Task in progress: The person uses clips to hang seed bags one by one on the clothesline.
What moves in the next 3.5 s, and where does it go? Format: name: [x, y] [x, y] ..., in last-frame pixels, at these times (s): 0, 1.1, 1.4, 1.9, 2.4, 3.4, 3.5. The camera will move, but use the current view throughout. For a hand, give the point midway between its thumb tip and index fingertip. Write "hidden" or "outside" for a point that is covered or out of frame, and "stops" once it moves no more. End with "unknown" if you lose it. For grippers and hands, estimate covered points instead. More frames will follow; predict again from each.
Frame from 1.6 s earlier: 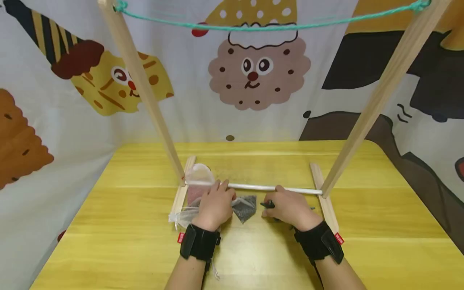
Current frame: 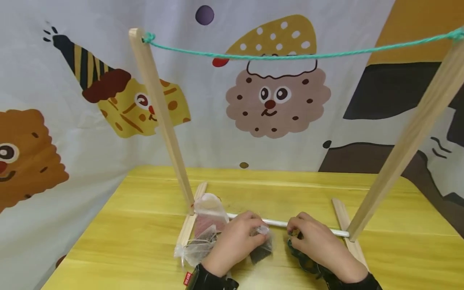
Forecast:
mesh bag of black seeds: [261, 246] [272, 241] [277, 242] [278, 242] [287, 258] [329, 197] [343, 186]
dark green clip: [293, 234] [276, 213] [279, 214] [285, 214] [299, 207] [432, 19] [433, 11]
left hand: [272, 237] [281, 240] [283, 241] [286, 240] [291, 239] [341, 157] [355, 140]
right hand: [290, 240] [276, 227] [278, 225] [284, 213] [298, 205] outside outside

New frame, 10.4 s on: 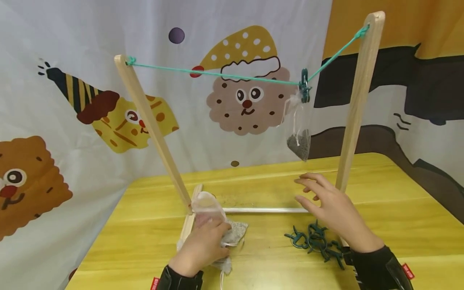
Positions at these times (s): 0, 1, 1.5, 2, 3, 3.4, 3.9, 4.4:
mesh bag of pale seeds: [234, 234] [231, 227] [230, 225] stops
dark green clip: [297, 238] [297, 238] [295, 237] [292, 234] hidden hidden [289, 221] [291, 234]
left hand: [232, 242] [227, 224] [229, 222] [230, 222] [226, 218] [224, 223] [223, 223] [220, 222]
right hand: [299, 192] [300, 221] [299, 233] [291, 234] [288, 241] [286, 233] [282, 223] [281, 228]

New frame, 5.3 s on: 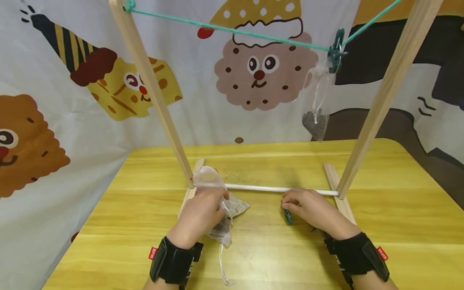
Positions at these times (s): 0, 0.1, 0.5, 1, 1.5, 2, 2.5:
dark green clip: [288, 215] [288, 217] [287, 217] [285, 214] [283, 213] [280, 210] [291, 182]
left hand: [225, 203] [225, 203] [227, 202] [225, 200] [225, 199] [231, 192] [231, 189]
right hand: [285, 208] [286, 209] [289, 213] [287, 210] [285, 212] [280, 206] [298, 182]

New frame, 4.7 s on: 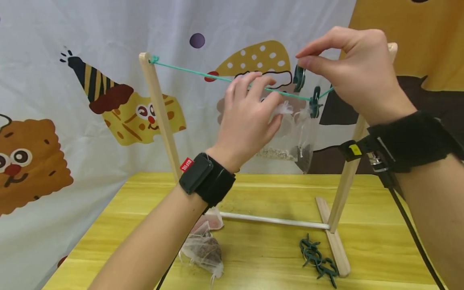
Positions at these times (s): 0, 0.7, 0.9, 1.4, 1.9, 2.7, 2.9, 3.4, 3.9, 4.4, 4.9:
mesh bag of pale seeds: hidden [278, 133] [272, 133] [277, 134] [280, 139] [277, 144] [278, 139] stops
dark green clip: hidden [286, 91] [282, 99] [281, 100] [285, 104] stops

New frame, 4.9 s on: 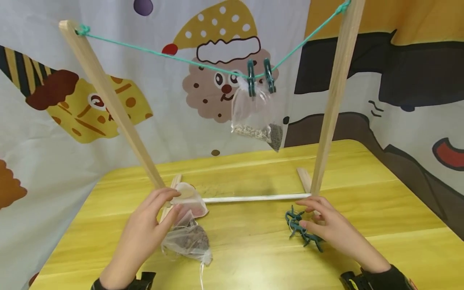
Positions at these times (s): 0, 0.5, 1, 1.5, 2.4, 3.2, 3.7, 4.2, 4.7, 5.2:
mesh bag of brown seeds: [189, 241] [189, 241] [189, 241] [186, 241] [192, 237] [197, 239] [196, 240] [197, 242] stops
left hand: [183, 201] [176, 206] [173, 223] [175, 234] [194, 224] [197, 233] [197, 232] [197, 234] [198, 236] [201, 235]
right hand: [302, 212] [293, 230] [295, 237] [295, 234] [302, 231] [306, 240] [304, 249] [305, 253] [295, 260] [291, 254]

